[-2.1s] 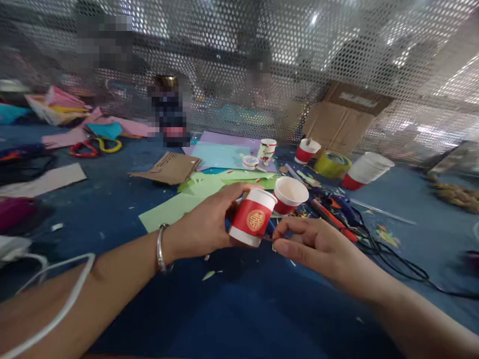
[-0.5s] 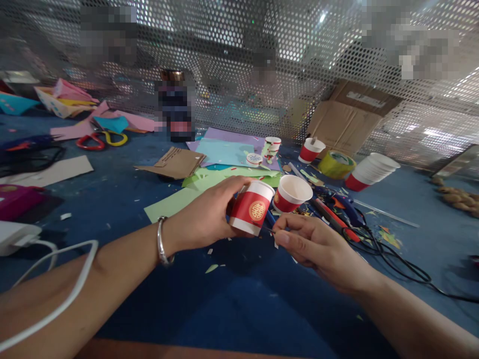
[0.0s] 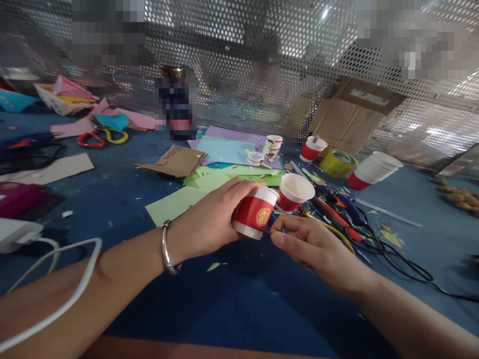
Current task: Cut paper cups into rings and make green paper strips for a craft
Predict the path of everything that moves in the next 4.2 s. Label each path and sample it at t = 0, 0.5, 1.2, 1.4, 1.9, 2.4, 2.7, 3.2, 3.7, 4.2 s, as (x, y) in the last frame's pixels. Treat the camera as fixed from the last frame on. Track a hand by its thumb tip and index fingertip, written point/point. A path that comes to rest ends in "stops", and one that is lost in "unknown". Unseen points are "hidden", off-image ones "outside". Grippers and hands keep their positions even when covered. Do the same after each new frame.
red and white paper cup: (255, 211) (251, 209) (256, 203) (256, 208) (257, 214) (263, 204) (271, 197) (271, 191) stops
small metal snips: (268, 232) (266, 231) (279, 228) (276, 230) (272, 235) (277, 230) (285, 223) (284, 217) (283, 212) (279, 215)
left hand: (256, 226)/(269, 188) (242, 215)/(265, 182) (262, 233)/(265, 170) (261, 233)/(270, 177) (255, 231)/(274, 182) (262, 255)/(273, 183) (261, 212)/(275, 205) (264, 209)/(269, 198) (269, 206)/(270, 200) (270, 209)/(271, 205)
right hand: (271, 236)/(279, 248) (269, 238)/(279, 246) (288, 232)/(291, 242) (282, 235)/(288, 244) (275, 239)/(285, 249) (283, 232)/(288, 243) (290, 226)/(292, 240) (291, 221)/(294, 231) (292, 215)/(294, 230) (289, 216)/(292, 230)

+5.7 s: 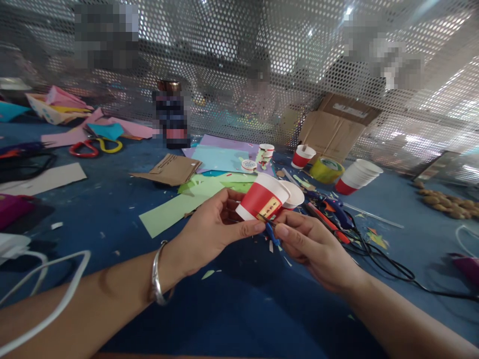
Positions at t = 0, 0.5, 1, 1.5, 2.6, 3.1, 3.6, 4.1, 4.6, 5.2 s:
left hand: (269, 221)/(254, 201) (265, 221)/(247, 196) (253, 199)/(262, 204) (259, 210)/(254, 202) (260, 208)/(251, 200) (264, 213)/(257, 205) (264, 212)/(251, 195) (267, 216)/(252, 196) (262, 209)/(252, 196) (263, 213)/(249, 202)

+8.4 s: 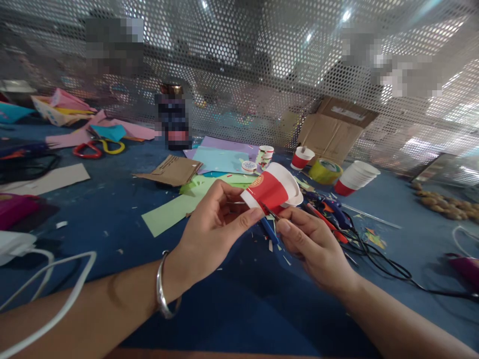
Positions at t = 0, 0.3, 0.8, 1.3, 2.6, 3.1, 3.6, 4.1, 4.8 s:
red and white paper cup: (271, 190) (272, 186) (273, 189) (274, 192) (277, 188) (265, 182) (258, 184) (250, 173) (262, 169)
small metal snips: (273, 215) (274, 215) (274, 215) (275, 218) (275, 219) (275, 216) (272, 220) (272, 216) (285, 208)
white paper cup base with red edge: hidden hidden hidden hidden (265, 226) (256, 230) (241, 233) (237, 220) (235, 206)
left hand: (265, 210)/(248, 200) (265, 212)/(247, 195) (265, 217)/(248, 200) (269, 219)/(253, 205) (269, 219)/(263, 218) (256, 201)/(265, 226) (253, 204)/(256, 223) (243, 194)/(269, 209) (242, 187)/(244, 208)
right hand: (281, 220)/(283, 236) (282, 223)/(281, 235) (279, 222)/(281, 233) (279, 223)/(276, 233) (277, 226)/(277, 236) (278, 225)/(278, 234) (277, 228)/(280, 244) (278, 225)/(280, 240) (284, 221)/(289, 226)

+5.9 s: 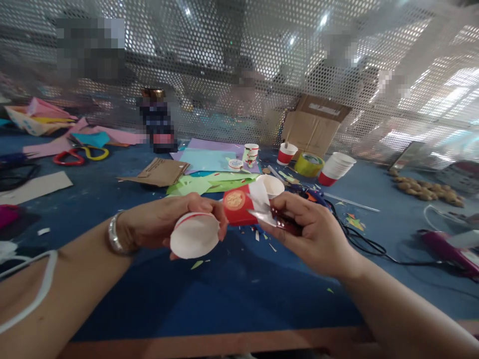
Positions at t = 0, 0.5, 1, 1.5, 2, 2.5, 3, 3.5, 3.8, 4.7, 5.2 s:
red and white paper cup: (245, 202) (326, 144) (350, 149) hidden hidden hidden hidden hidden hidden hidden hidden
small metal snips: (275, 217) (346, 144) (363, 143) (357, 141) (274, 196) (265, 211) (266, 213) (265, 215) (264, 220) (266, 217) (268, 216)
white paper cup base with red edge: (219, 208) (216, 204) (216, 204) (219, 205) (226, 195) (235, 198) (241, 202) (240, 201) (238, 200) (236, 201) (241, 201)
right hand: (264, 224)/(271, 221) (333, 153)/(338, 153) (355, 150)/(360, 150) (345, 148)/(352, 149) (261, 199)/(268, 206) (254, 220)/(260, 220) (257, 221)/(265, 226) (258, 224)/(266, 229) (256, 228)/(266, 235) (260, 224)/(273, 236) (262, 223)/(277, 236)

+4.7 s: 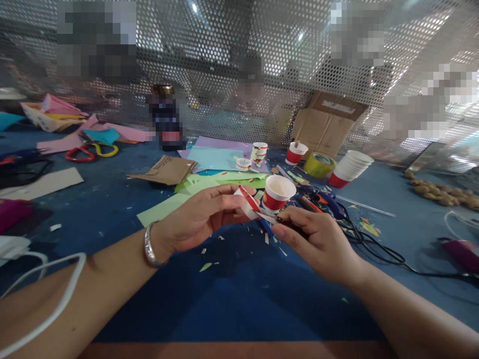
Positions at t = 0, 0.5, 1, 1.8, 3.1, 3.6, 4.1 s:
white paper cup base with red edge: (248, 202) (253, 203) (257, 205) (257, 206) stops
left hand: (247, 198)/(256, 192) (250, 197)/(262, 195) (255, 205)/(270, 198) (255, 207)/(267, 195) (261, 210)/(267, 198) (259, 212)/(267, 199) (263, 216)/(265, 199)

